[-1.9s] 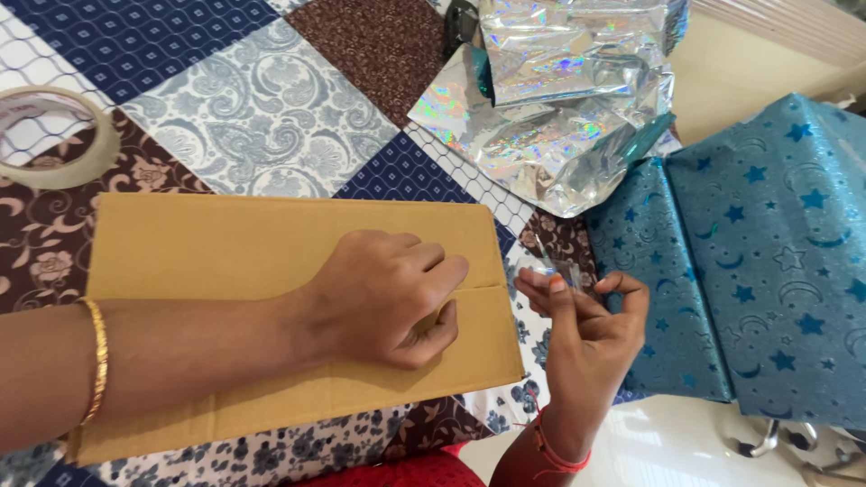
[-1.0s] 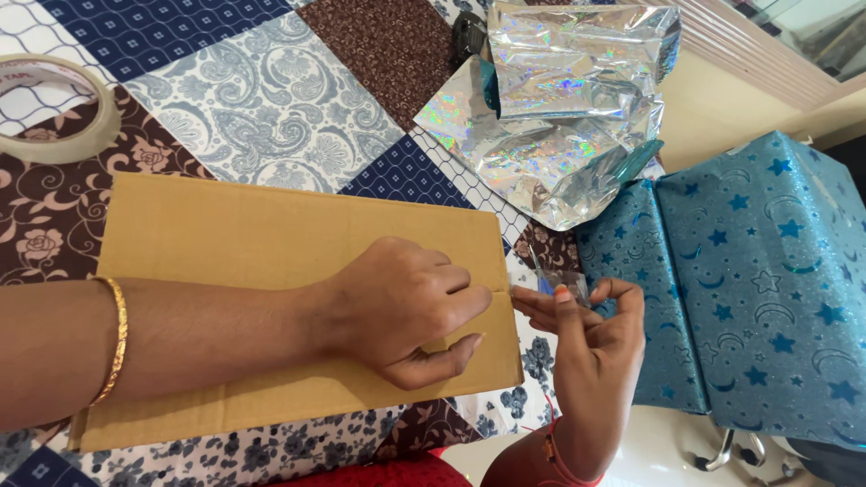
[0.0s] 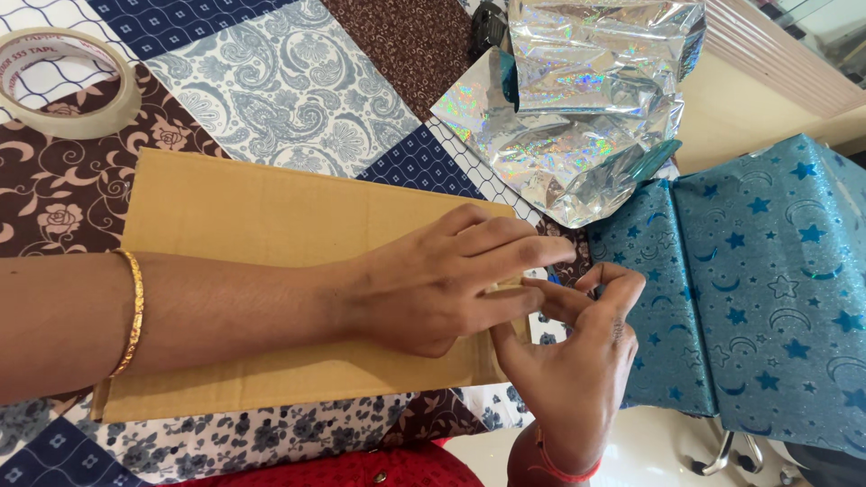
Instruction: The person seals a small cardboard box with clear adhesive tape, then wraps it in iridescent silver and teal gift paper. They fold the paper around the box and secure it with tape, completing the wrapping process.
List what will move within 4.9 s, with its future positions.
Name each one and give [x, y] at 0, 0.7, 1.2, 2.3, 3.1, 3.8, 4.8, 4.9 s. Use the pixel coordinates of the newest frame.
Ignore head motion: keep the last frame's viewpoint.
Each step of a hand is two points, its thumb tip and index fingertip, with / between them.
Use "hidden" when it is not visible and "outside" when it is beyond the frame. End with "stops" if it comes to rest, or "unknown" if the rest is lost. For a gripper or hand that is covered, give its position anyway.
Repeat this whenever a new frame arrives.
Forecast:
brown cardboard box: [314, 291] [307, 278] [331, 283] [329, 288] [352, 275] [337, 285] [352, 305] [356, 308]
short strip of clear tape: [521, 281] [503, 279] [506, 284] [496, 289] [507, 285] hidden [471, 284] [471, 286]
left hand: [494, 320]/[530, 296] [459, 315]/[465, 300] [468, 286]/[467, 281] [451, 297]/[441, 293] [446, 296]/[446, 285] [436, 290]/[434, 285] [425, 304]/[444, 276] [424, 297]/[446, 278]
right hand: [500, 300]/[587, 284] [521, 322]/[576, 270] [539, 274]/[545, 261] [527, 283]/[534, 262] [556, 251]/[559, 241] [454, 362]/[473, 289] [364, 443]/[438, 291] [359, 421]/[439, 286]

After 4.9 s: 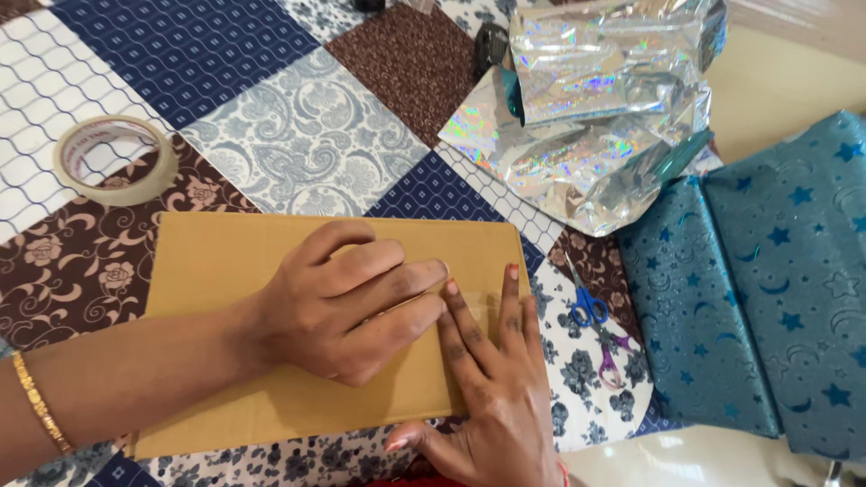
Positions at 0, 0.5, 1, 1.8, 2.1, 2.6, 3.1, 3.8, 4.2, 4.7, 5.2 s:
brown cardboard box: [341, 330] [365, 333] [368, 331] [358, 333] [369, 317] [331, 336] stops
narrow clear tape roll with red lettering: [115, 160] [115, 160] [115, 160] [114, 165] [114, 166] [137, 107] [311, 204] [287, 223] [311, 219] [309, 281] [224, 277]
left hand: [422, 314]/[436, 295] [442, 379]/[479, 316] [436, 370]/[431, 322] [251, 183]/[251, 207] [166, 191]/[157, 157] [184, 132]/[181, 107] [338, 223]/[363, 202] [375, 240]/[352, 215] [368, 223]/[345, 240] [367, 265]/[422, 154] [291, 304]/[378, 186]
right hand: [384, 434]/[450, 302] [625, 326]/[578, 284] [642, 331]/[581, 286] [486, 365]/[477, 324] [502, 355]/[492, 316] [548, 342]/[534, 311] [400, 199]/[404, 146] [434, 140]/[428, 143] [473, 108]/[467, 111] [463, 140]/[448, 148] [496, 105]/[484, 116]

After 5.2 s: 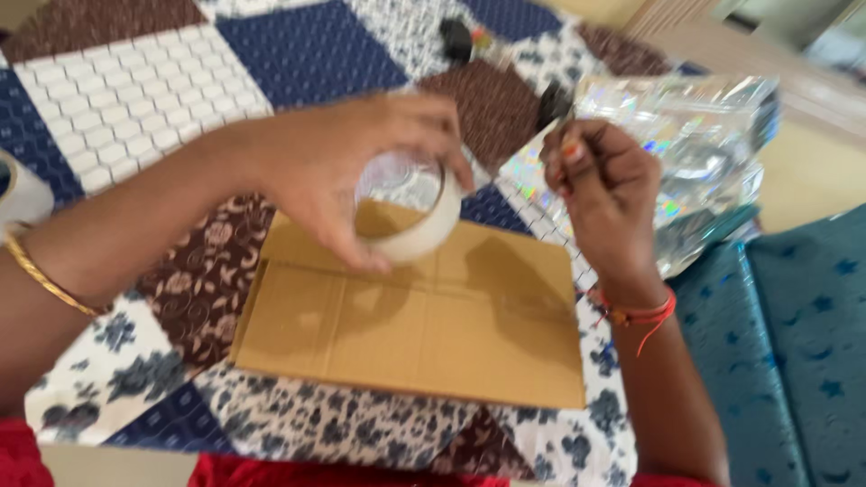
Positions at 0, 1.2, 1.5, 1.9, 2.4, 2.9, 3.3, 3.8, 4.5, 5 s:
narrow clear tape roll with red lettering: [402, 207] [301, 232] [240, 201] [204, 201] [209, 259] [225, 246] [163, 219] [224, 188] [232, 171] [307, 202]
left hand: [377, 279]/[468, 189] [261, 268]/[365, 248] [229, 246]/[267, 142] [155, 225]/[280, 214] [194, 310]/[251, 207] [177, 239]/[246, 224] [221, 263]/[203, 216] [281, 225]/[269, 175] [287, 221]/[277, 167] [340, 252]/[338, 191]
right hand: [571, 137]/[558, 146] [574, 223]/[566, 235] [493, 181]/[469, 179] [468, 270]/[452, 248] [488, 241]/[482, 239] [508, 224]/[513, 226] [524, 256]/[517, 253] [394, 257]/[367, 196] [366, 269]/[351, 239] [474, 273]/[460, 239]

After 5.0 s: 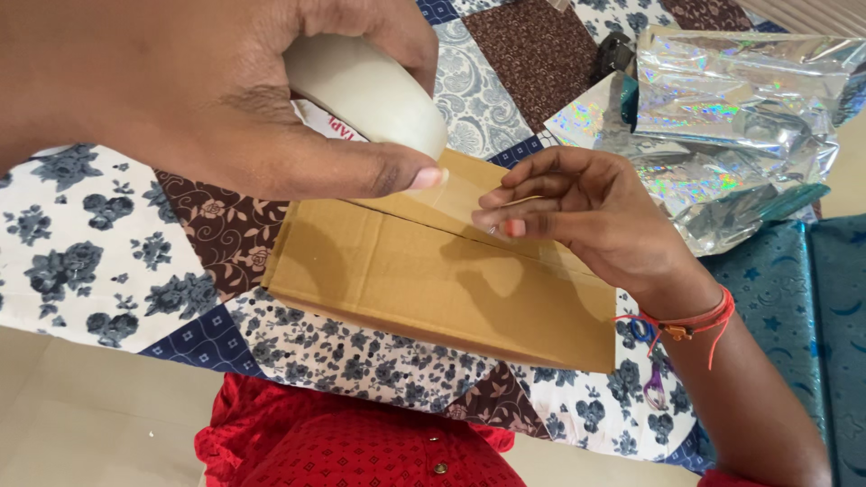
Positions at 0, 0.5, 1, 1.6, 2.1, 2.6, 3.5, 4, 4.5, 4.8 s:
narrow clear tape roll with red lettering: [359, 108] [402, 113] [376, 186] [305, 177] [280, 152] [267, 154] [316, 186] [318, 197] [300, 194] [268, 159]
left hand: [391, 173]/[394, 102] [419, 182]/[423, 109] [380, 236]/[384, 164] [315, 193]/[359, 151] [290, 174]/[293, 149] [316, 175]/[307, 153] [341, 216]/[303, 198] [341, 225]/[303, 207] [342, 237]/[329, 193] [299, 227]/[307, 141]
right hand: [519, 223]/[509, 183] [577, 231]/[576, 215] [584, 254]/[627, 236] [582, 270]/[620, 261] [593, 257]/[591, 241] [573, 276]/[567, 258] [566, 273]/[540, 255] [563, 280]/[537, 266] [554, 356]/[541, 274] [526, 362]/[550, 275]

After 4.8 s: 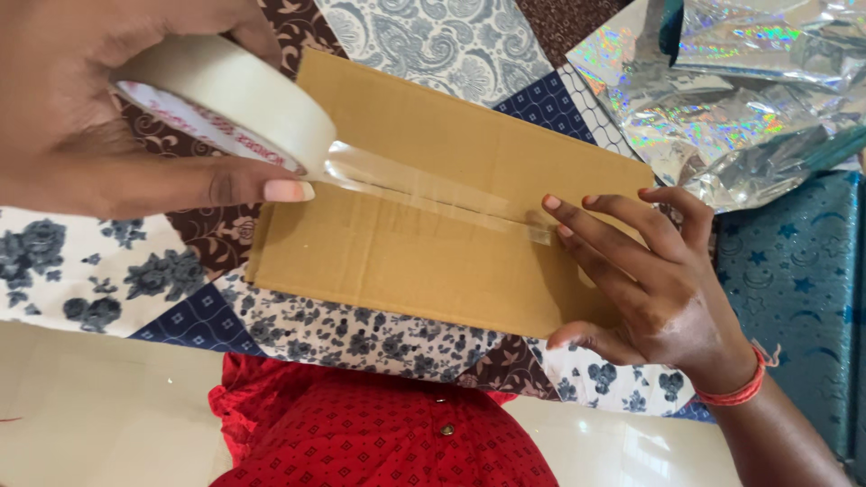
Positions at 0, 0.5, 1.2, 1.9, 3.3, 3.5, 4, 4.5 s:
brown cardboard box: [447, 206] [447, 206] [447, 206] [447, 206] [399, 220] [414, 217] [393, 209] [453, 197]
narrow clear tape roll with red lettering: [223, 108] [231, 102] [245, 115] [178, 97] [221, 137] [228, 139] [237, 145] [211, 127]
left hand: [272, 194]/[273, 84] [231, 153]/[230, 78] [213, 125]/[215, 94] [191, 124]/[169, 59] [213, 144]/[184, 146] [220, 144]/[197, 145] [223, 148]/[217, 148] [196, 137]/[195, 97]
right hand: [541, 340]/[571, 243] [452, 282]/[465, 218] [469, 260]/[456, 234] [470, 259]/[456, 226] [347, 342]/[302, 176] [331, 333]/[300, 171] [342, 320]/[321, 157] [507, 319]/[680, 193]

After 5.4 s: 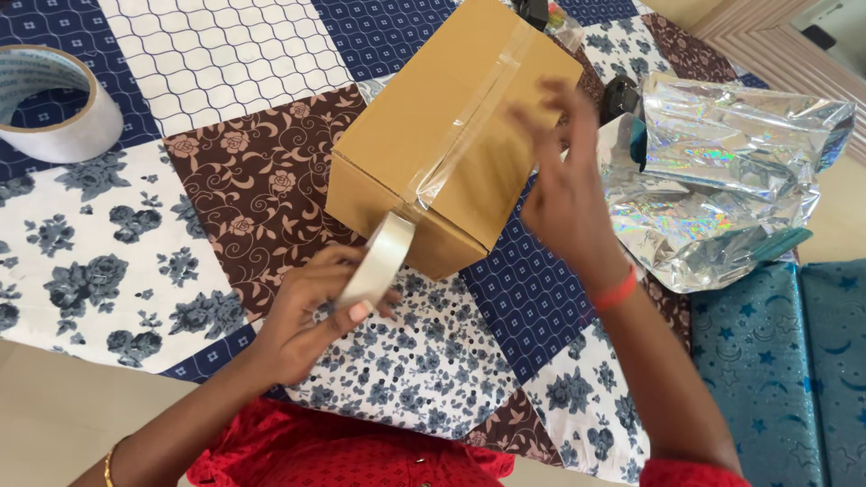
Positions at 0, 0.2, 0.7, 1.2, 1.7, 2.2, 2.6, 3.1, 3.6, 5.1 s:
brown cardboard box: [453, 135] [453, 135] [459, 136] [463, 135] [461, 158] stops
narrow clear tape roll with red lettering: [376, 268] [371, 266] [372, 267] [373, 267] [379, 261] [348, 265] [370, 273] [378, 268] stops
blue-handled scissors: hidden hidden hidden hidden hidden [674, 351] [685, 330] [680, 291] [475, 280] [473, 265]
left hand: [361, 305]/[394, 305] [345, 300]/[394, 286] [351, 288]/[375, 306] [353, 285]/[371, 309] [358, 277]/[376, 296] [326, 281]/[331, 317] [349, 284]/[360, 314] [354, 293]/[374, 323] [357, 294]/[381, 321] [339, 295]/[380, 317]
right hand: [545, 179]/[514, 118] [467, 240]/[436, 204] [390, 211]/[398, 136] [393, 206]/[386, 160] [861, 307]/[789, 313] [689, 369]/[696, 365] [676, 341]/[699, 339] [671, 293]/[687, 285] [471, 289]/[484, 301] [473, 268]/[483, 290]

